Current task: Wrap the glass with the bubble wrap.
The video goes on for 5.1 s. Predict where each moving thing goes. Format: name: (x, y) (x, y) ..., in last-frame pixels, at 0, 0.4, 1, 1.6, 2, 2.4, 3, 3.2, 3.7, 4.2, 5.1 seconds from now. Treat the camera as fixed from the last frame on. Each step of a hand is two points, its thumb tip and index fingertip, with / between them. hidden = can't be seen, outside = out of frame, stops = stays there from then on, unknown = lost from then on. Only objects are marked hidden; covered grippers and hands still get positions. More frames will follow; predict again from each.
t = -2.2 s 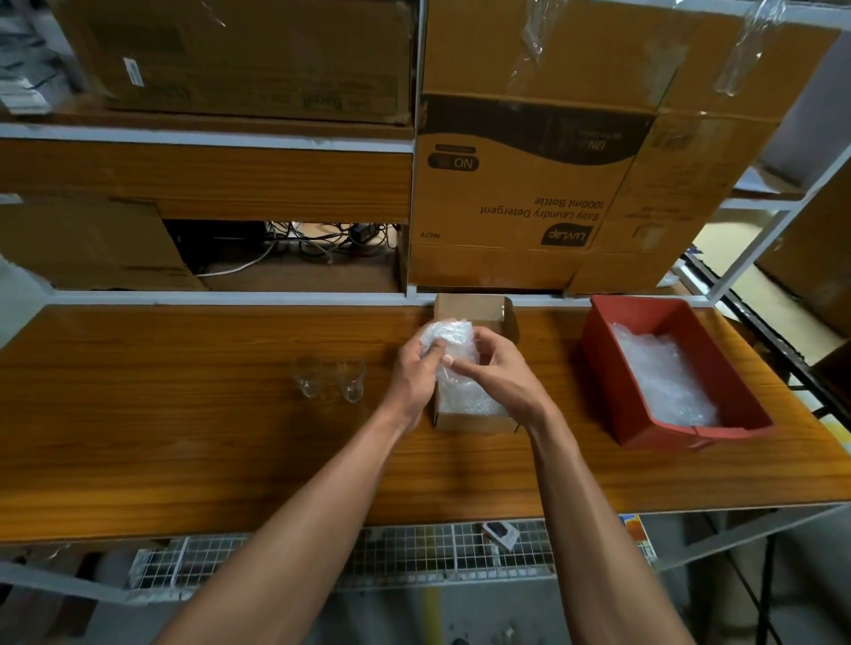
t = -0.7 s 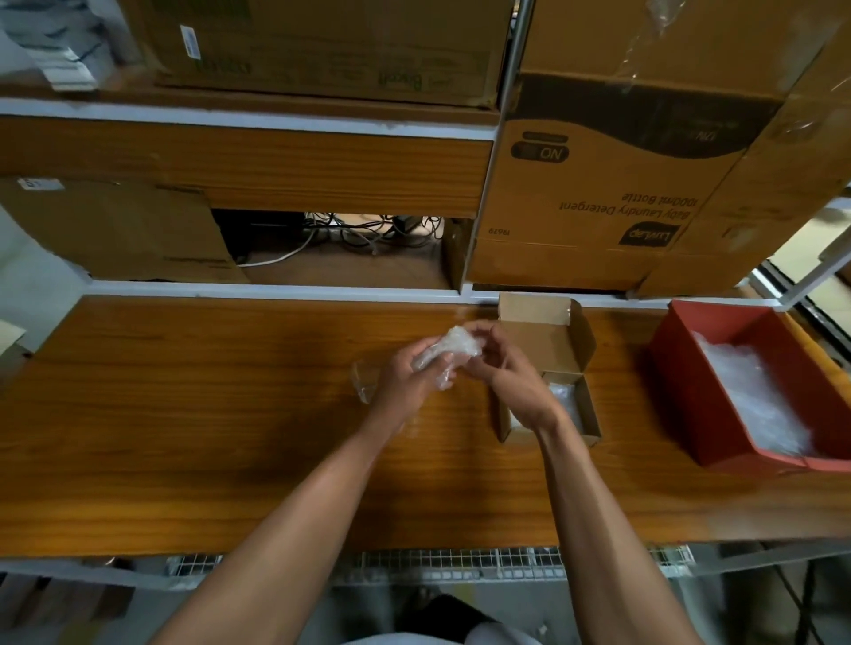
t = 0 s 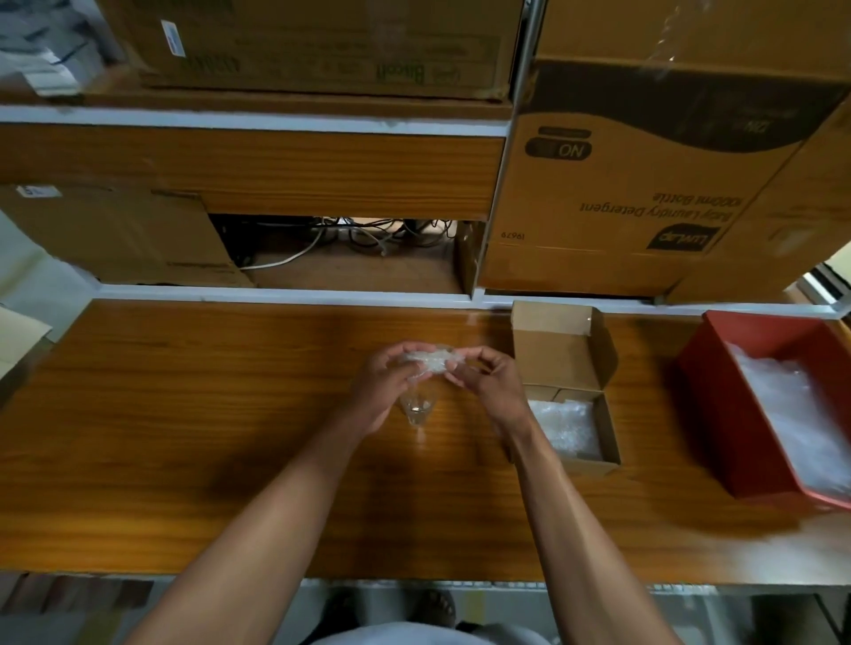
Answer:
bubble wrap piece: (431, 360) (415, 369) (417, 393) (421, 399) (422, 402) (421, 398) (420, 402) stops
left hand: (424, 367)/(434, 353) (399, 366)/(408, 357) (402, 387)/(417, 380) (411, 401)/(427, 380) (408, 401)/(420, 391) (413, 410)/(417, 411) (404, 416)/(410, 410) (404, 420)/(419, 406) (405, 415)/(416, 413) (401, 409)/(416, 394) (703, 405)/(713, 396)
right hand: (450, 365)/(449, 359) (422, 376)/(427, 369) (404, 422)/(424, 381) (408, 420)/(424, 383) (408, 422)/(422, 386) (415, 415)/(419, 385) (406, 423)/(423, 390) (408, 419)/(426, 393) (416, 421)/(429, 391) (406, 426)/(436, 373) (796, 431)/(791, 413)

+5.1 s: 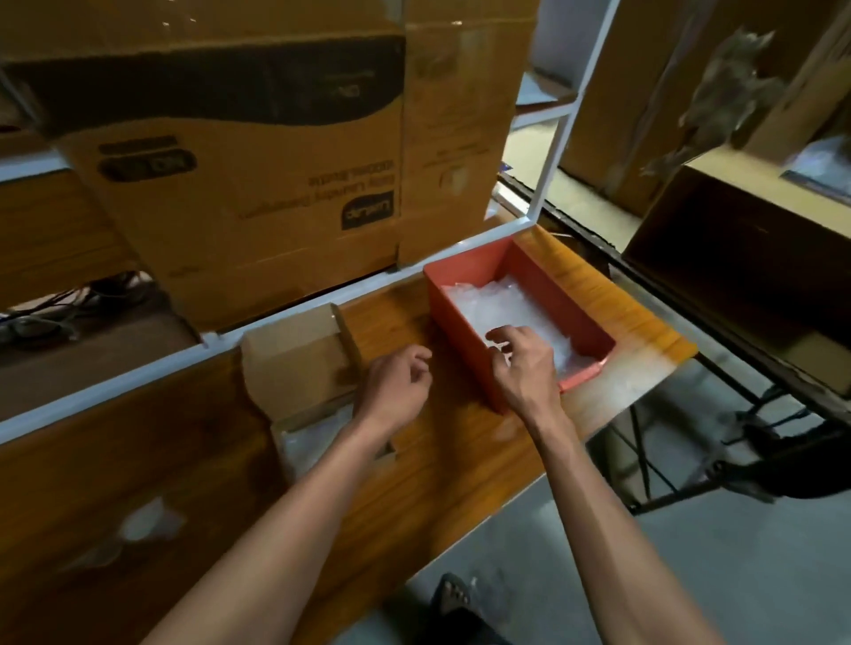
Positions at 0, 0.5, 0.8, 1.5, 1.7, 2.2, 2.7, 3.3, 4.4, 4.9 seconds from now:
bubble wrap piece: hidden (511, 313) (524, 300) (503, 308) (483, 316) (338, 358) (172, 402) (120, 408) (103, 502) (111, 526)
left hand: (426, 368)/(433, 354) (488, 313)/(492, 302) (536, 316)/(519, 289) (481, 318)/(486, 299) (464, 315)/(473, 305) (335, 365)/(339, 339) (216, 423)/(173, 364) (131, 408)/(118, 372) (103, 499)/(101, 472) (120, 530)/(120, 513)
right hand: (498, 353)/(491, 340) (518, 334)/(521, 329) (536, 318)/(533, 311) (515, 318)/(500, 294) (488, 317)/(480, 307) (346, 326)/(344, 315) (197, 368)/(206, 363) (149, 408)/(151, 368) (136, 486)/(139, 483) (156, 505)/(142, 509)

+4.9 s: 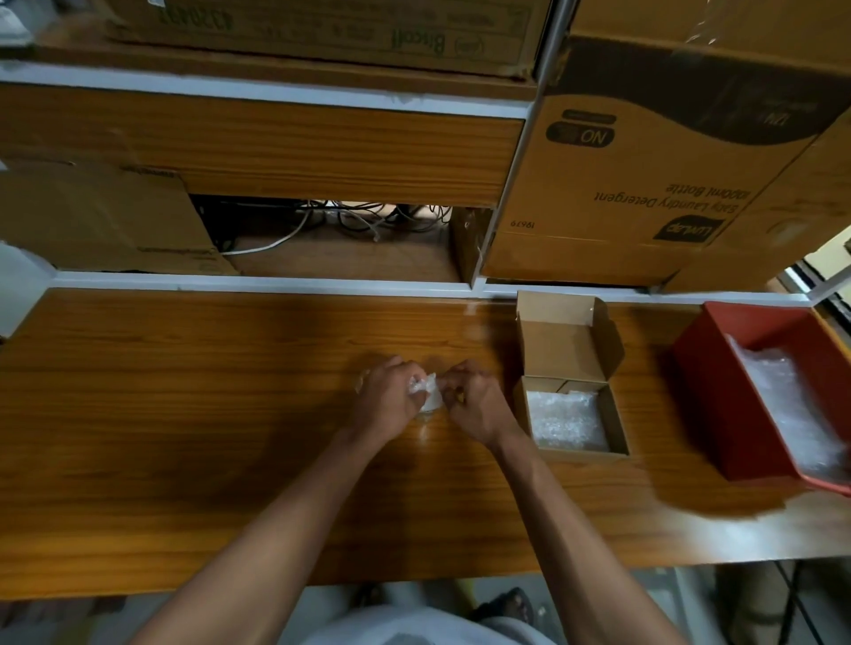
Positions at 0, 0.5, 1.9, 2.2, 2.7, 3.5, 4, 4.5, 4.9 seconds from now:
bubble wrap piece: (427, 390) (431, 393) (436, 393) (438, 394) (436, 394) (437, 394) (437, 391) (455, 397) (445, 389)
left hand: (423, 396)/(426, 383) (422, 391)/(431, 375) (390, 427)/(440, 394) (394, 424)/(441, 397) (396, 428)/(429, 404) (395, 427)/(432, 397) (402, 428)/(445, 407) (447, 409)/(476, 390) (709, 424)/(737, 415)
right hand: (449, 391)/(437, 389) (448, 395)/(449, 381) (431, 420)/(430, 375) (431, 420)/(428, 375) (430, 419)/(431, 373) (428, 423)/(429, 372) (434, 421)/(430, 376) (489, 415)/(487, 366) (777, 422)/(761, 411)

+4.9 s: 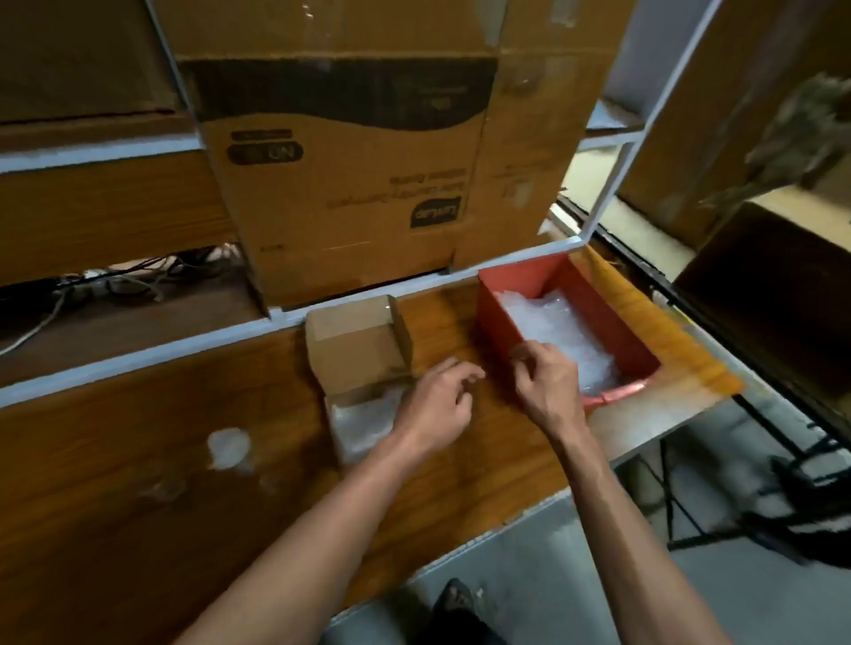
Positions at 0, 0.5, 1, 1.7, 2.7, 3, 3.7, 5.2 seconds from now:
bubble wrap piece: (556, 335) (556, 335) (575, 319) (551, 319) (332, 346) (286, 360) (274, 379) (286, 378)
left hand: (464, 391)/(484, 374) (525, 347)/(540, 337) (573, 310)/(539, 302) (549, 298)/(548, 298) (271, 323)/(264, 314) (215, 322)/(196, 314) (257, 359)/(262, 342) (270, 356)/(276, 316)
right hand: (521, 367)/(513, 360) (551, 369)/(570, 350) (584, 331)/(588, 338) (580, 254)/(567, 249) (382, 269)/(393, 304) (338, 301)/(350, 312) (298, 295)/(301, 301) (272, 335)/(280, 292)

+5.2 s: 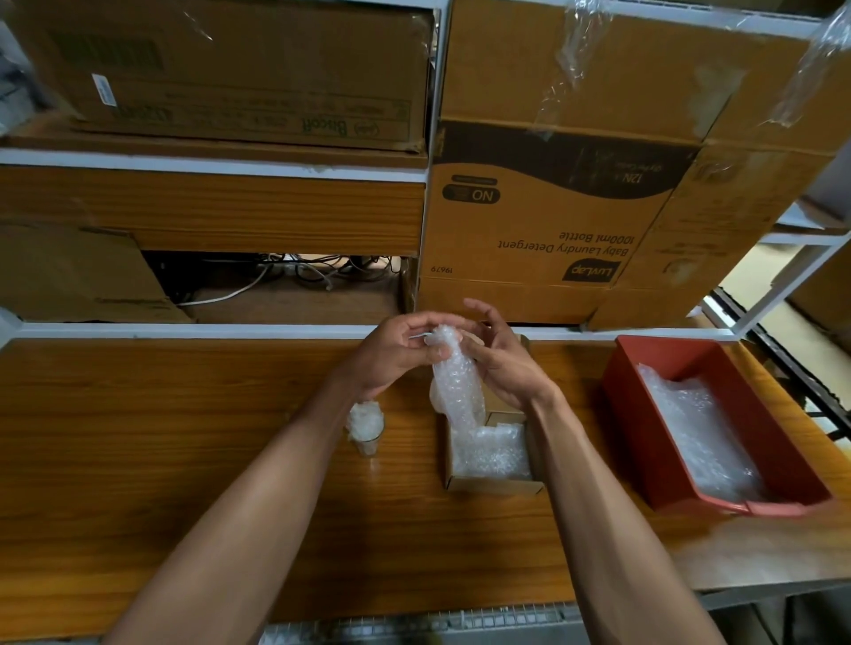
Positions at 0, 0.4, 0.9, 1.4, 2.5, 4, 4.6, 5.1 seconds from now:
bubble wrap piece: (455, 378) (455, 366) (432, 355) (441, 369) (425, 386) (293, 411) (301, 413) (305, 417)
left hand: (449, 355)/(458, 325) (443, 336)/(440, 319) (404, 330)/(397, 315) (429, 347)/(425, 322) (434, 407)/(427, 388) (291, 416)/(292, 398) (303, 416)/(308, 403) (304, 414)/(308, 403)
right hand: (455, 339)/(461, 306) (447, 357)/(453, 334) (490, 370)/(499, 346) (448, 389)/(452, 387) (442, 372)/(431, 368) (290, 441)/(312, 400) (294, 435)/(314, 399) (297, 432)/(317, 404)

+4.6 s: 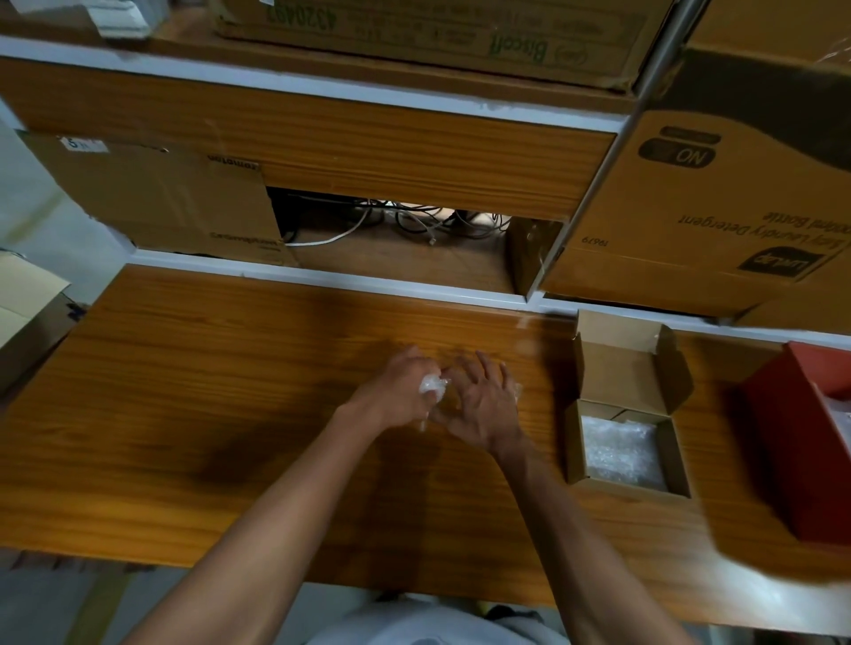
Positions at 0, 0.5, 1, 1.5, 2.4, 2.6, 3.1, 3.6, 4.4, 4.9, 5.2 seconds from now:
bubble wrap piece: hidden hidden hidden hidden hidden hidden (503, 401) (503, 412) (516, 417) (502, 412) (498, 413)
left hand: (436, 391)/(440, 377) (436, 389)/(440, 377) (437, 409)/(441, 387) (419, 406)/(425, 377) (431, 417)/(440, 386) (431, 404)/(442, 382) (498, 414)/(498, 371) (491, 404)/(500, 394) (490, 416)/(497, 407) (466, 410)/(474, 385) (444, 413)/(430, 380)
right hand: (426, 410)/(439, 371) (430, 407)/(442, 376) (434, 408)/(441, 374) (427, 408)/(439, 371) (432, 408)/(438, 368) (430, 412)/(441, 365) (497, 426)/(513, 376) (510, 417)/(502, 404) (508, 425)/(510, 401) (498, 433)/(502, 413) (493, 429)/(500, 415)

